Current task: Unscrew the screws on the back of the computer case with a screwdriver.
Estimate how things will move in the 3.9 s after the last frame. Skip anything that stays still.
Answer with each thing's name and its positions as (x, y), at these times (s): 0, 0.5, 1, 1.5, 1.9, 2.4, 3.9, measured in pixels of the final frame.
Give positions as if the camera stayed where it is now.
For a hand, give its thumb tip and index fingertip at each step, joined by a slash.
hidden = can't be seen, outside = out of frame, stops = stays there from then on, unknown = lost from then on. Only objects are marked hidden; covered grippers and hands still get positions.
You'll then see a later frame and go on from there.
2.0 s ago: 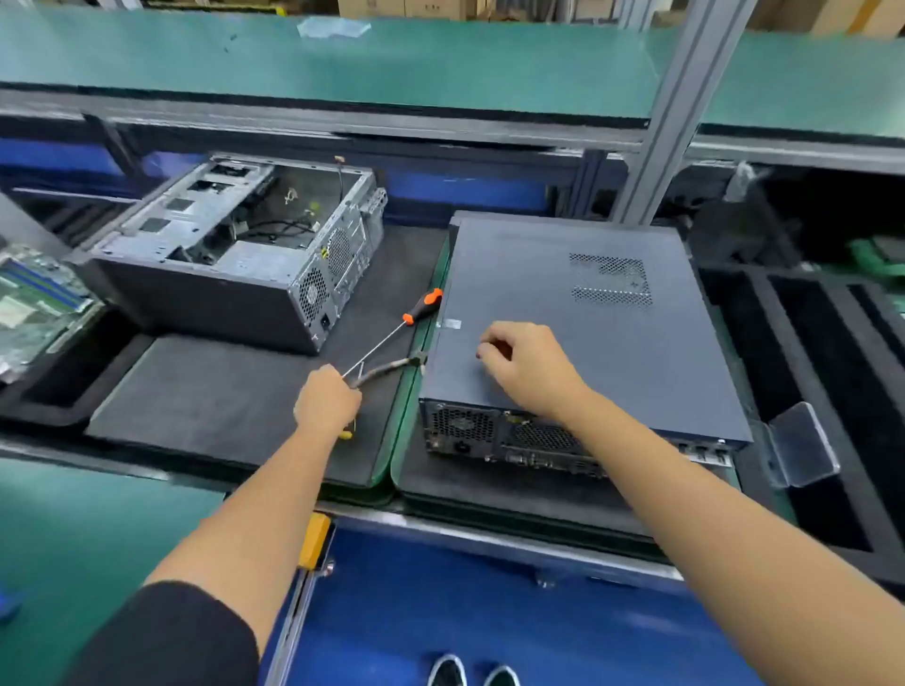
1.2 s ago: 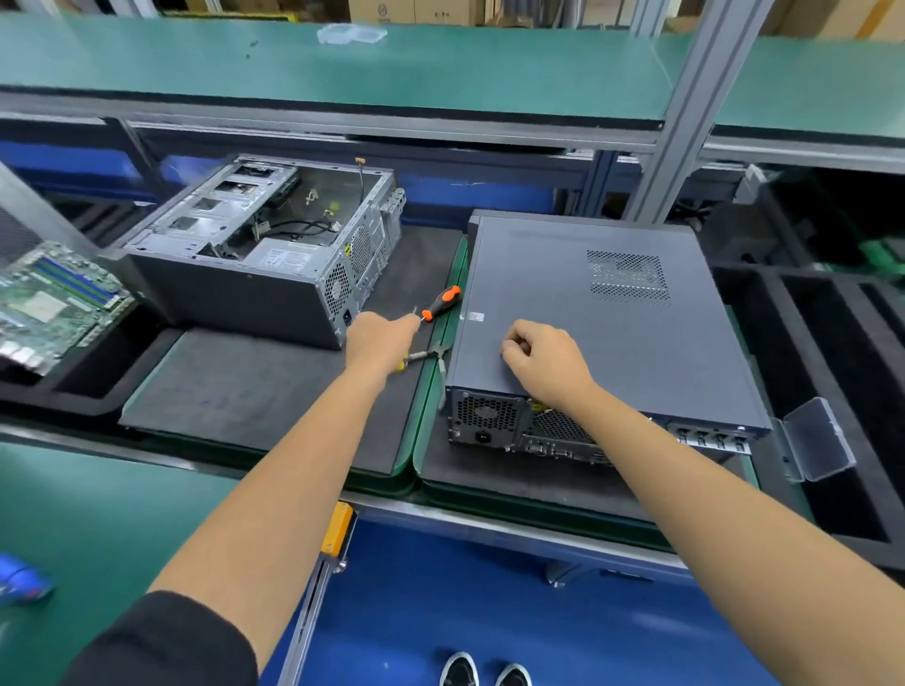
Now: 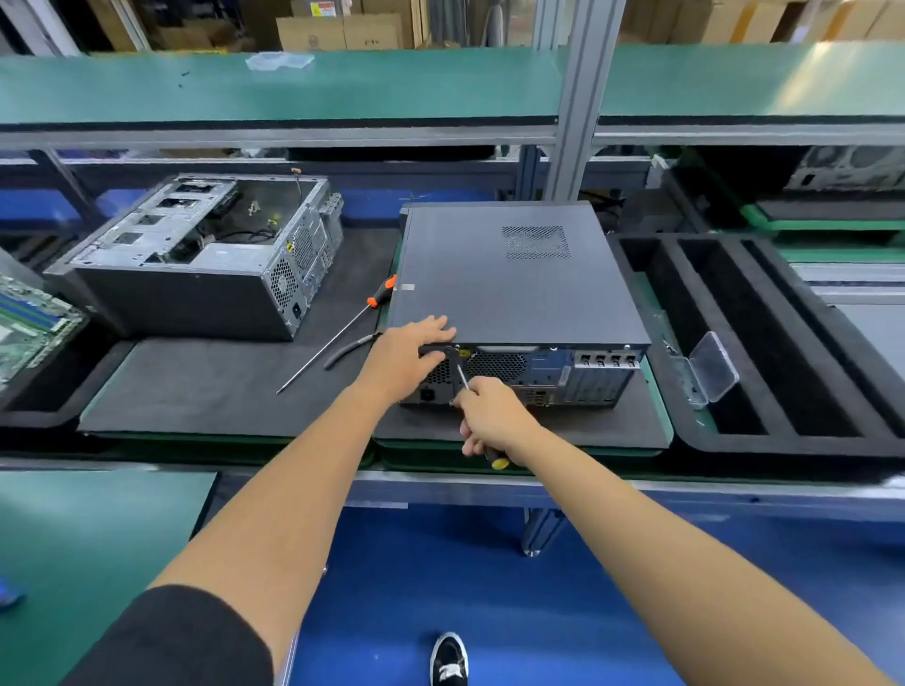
yellow and black screwdriver: (478, 412) (476, 399) (479, 405) (476, 407) (471, 407) (464, 387) (459, 417)
left hand: (437, 354)/(450, 328) (455, 338)/(456, 326) (453, 340)/(453, 325) (451, 339)/(455, 324) (452, 337)/(454, 322) (420, 348)/(428, 357) (455, 365)/(464, 368)
right hand: (467, 391)/(457, 404) (465, 369)/(451, 379) (467, 376)/(453, 386) (465, 380)/(449, 390) (461, 381)/(447, 389) (448, 392)/(461, 385) (453, 402)/(443, 411)

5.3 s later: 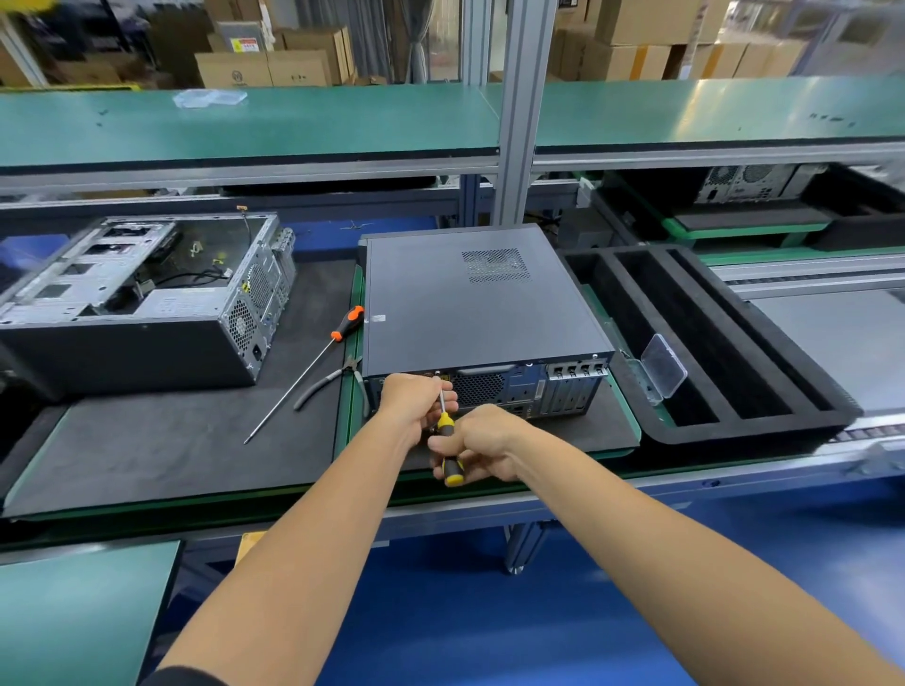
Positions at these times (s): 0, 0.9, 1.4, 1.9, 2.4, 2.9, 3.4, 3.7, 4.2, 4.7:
yellow and black screwdriver: (448, 438) (444, 438) (451, 435) (447, 440) (441, 434) (453, 434) (456, 431) (453, 443) (501, 353) (587, 299)
left hand: (432, 383)/(447, 387) (443, 367)/(442, 382) (439, 376)/(438, 382) (440, 383)/(441, 387) (441, 377)/(443, 386) (443, 378)/(452, 386) (444, 374)/(435, 378) (451, 380)/(453, 385) (449, 319)/(457, 325) (553, 312)/(559, 313)
right hand: (430, 444)/(433, 442) (415, 442)/(432, 439) (442, 447)/(430, 446) (443, 449)/(443, 447) (416, 447)/(438, 449) (448, 452)/(441, 452) (417, 457)/(449, 448) (433, 445)/(434, 450) (484, 363)/(484, 366) (562, 306)/(564, 309)

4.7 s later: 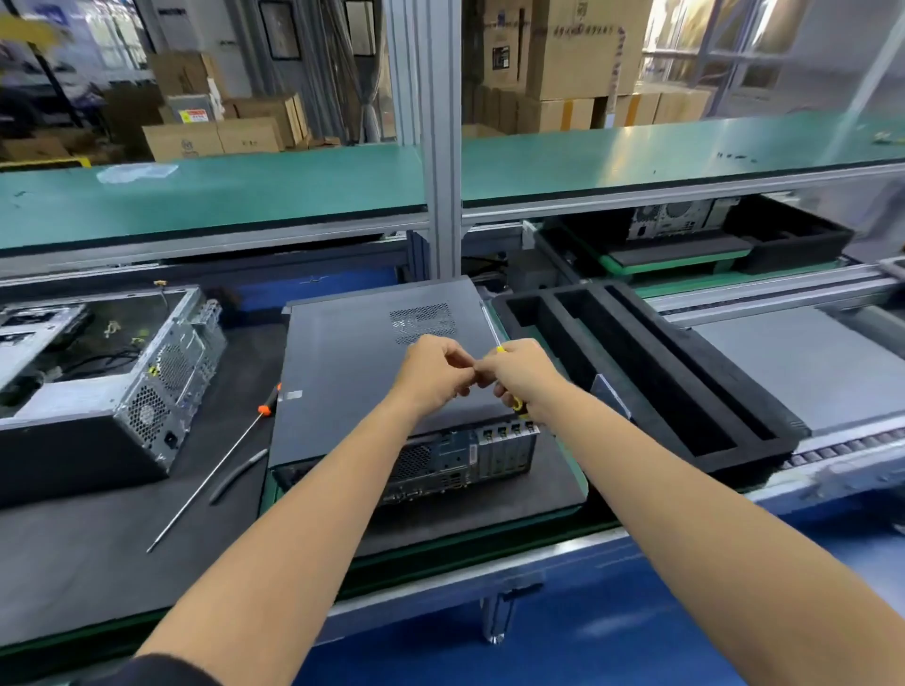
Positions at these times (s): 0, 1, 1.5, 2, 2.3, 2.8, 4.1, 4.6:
yellow and black screwdriver: (503, 361) (623, 347) (559, 334) (534, 412) (573, 460) (569, 465) (566, 479) (567, 472)
left hand: (471, 376)/(475, 378) (605, 360)/(611, 366) (534, 342)/(540, 346) (489, 394)/(493, 374) (516, 419)/(527, 402) (522, 412)/(527, 409) (539, 429)/(546, 438) (527, 438)/(547, 438)
right hand: (479, 370)/(481, 373) (622, 356)/(632, 355) (559, 344)/(557, 349) (524, 406)/(528, 420) (564, 450)/(560, 465) (566, 454)/(559, 462) (559, 476)/(552, 495) (536, 480)/(554, 491)

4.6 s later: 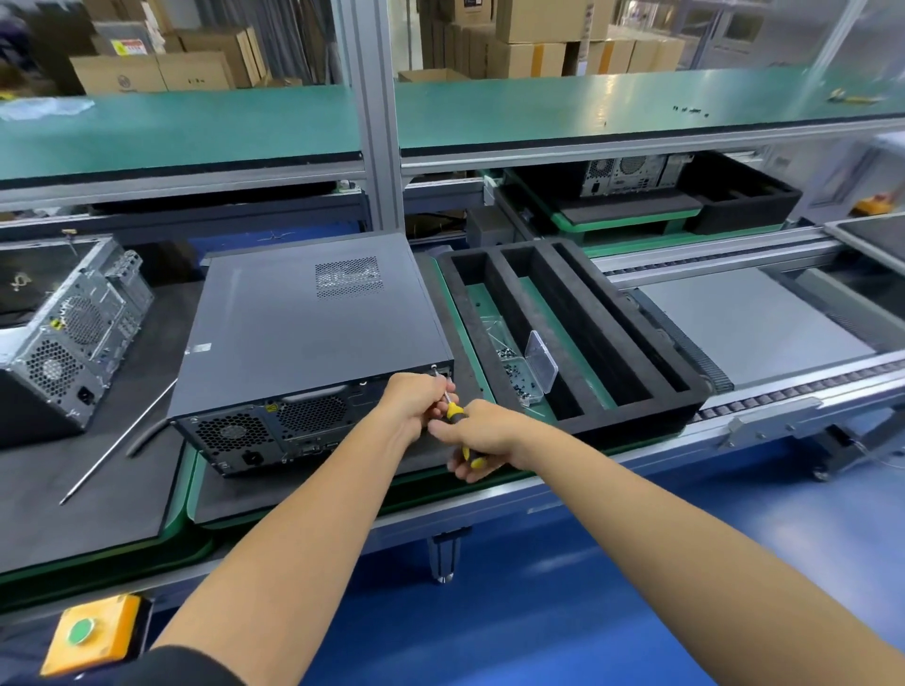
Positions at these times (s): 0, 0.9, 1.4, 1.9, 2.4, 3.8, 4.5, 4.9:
yellow and black screwdriver: (460, 423) (452, 434) (449, 437) (454, 423) (463, 428) (458, 423) (466, 415) (490, 414)
left hand: (433, 392)/(450, 391) (439, 391)/(450, 388) (445, 380)/(440, 390) (451, 371)/(444, 380) (435, 379)/(452, 381) (434, 368)/(439, 373) (435, 364)/(440, 372) (461, 357)/(466, 359)
right hand: (429, 430)/(446, 441) (449, 439)/(446, 441) (427, 431)/(436, 442) (420, 437)/(455, 423) (456, 432)/(450, 432) (433, 440)/(442, 436) (428, 431)/(460, 422) (459, 426)/(481, 423)

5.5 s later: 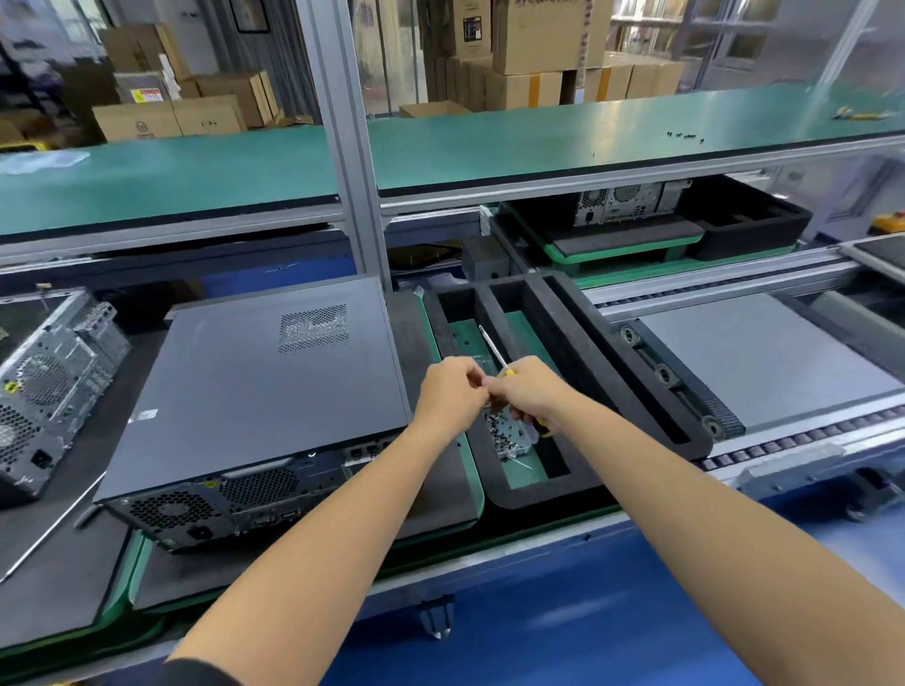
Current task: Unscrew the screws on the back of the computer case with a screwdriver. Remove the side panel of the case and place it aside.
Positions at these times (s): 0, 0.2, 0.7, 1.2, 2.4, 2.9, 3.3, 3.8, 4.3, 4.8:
yellow and black screwdriver: (515, 380) (527, 370) (518, 349) (483, 328) (419, 391) (419, 391) hidden hidden hidden hidden
left hand: (481, 386)/(486, 387) (495, 380)/(495, 378) (502, 373)/(503, 372) (462, 342)/(470, 346) (423, 377)/(426, 381) (434, 355)/(434, 353) (376, 330)/(381, 318) (257, 408)/(251, 399) (201, 488)/(182, 422) (200, 495)/(181, 423)
right hand: (486, 380)/(495, 398) (501, 376)/(508, 386) (517, 361)/(528, 359) (481, 336)/(480, 335) (443, 394)/(430, 391) (442, 372)/(430, 371) (385, 321)/(385, 321) (253, 452)/(282, 409) (281, 470)/(275, 418) (273, 450)/(264, 402)

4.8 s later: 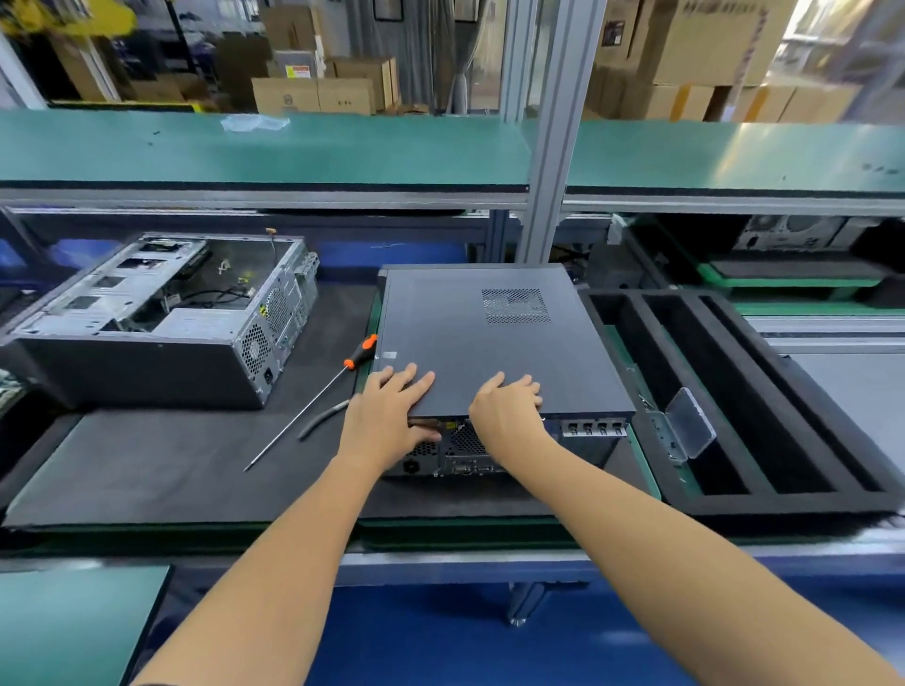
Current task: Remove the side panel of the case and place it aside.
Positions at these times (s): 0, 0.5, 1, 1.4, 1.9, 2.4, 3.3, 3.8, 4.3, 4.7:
dark gray vented side panel: (491, 335) (491, 335) (491, 335) (491, 335) (494, 332) (507, 318) (537, 289) (651, 303) (753, 308) (764, 305)
left hand: (442, 432)/(428, 367) (443, 430)/(430, 366) (436, 425)/(429, 364) (423, 422)/(429, 367) (391, 411)/(410, 373) (425, 360)/(385, 291) (471, 305)/(475, 277) (631, 306)/(636, 278) (783, 306)/(780, 287) (816, 299)/(802, 284)
right hand: (512, 407)/(505, 363) (508, 413)/(509, 365) (512, 408)/(510, 363) (508, 416)/(508, 371) (489, 425)/(506, 360) (537, 384)/(520, 326) (575, 372)/(567, 310) (707, 389)/(707, 347) (832, 397)/(825, 355) (834, 398)/(820, 361)

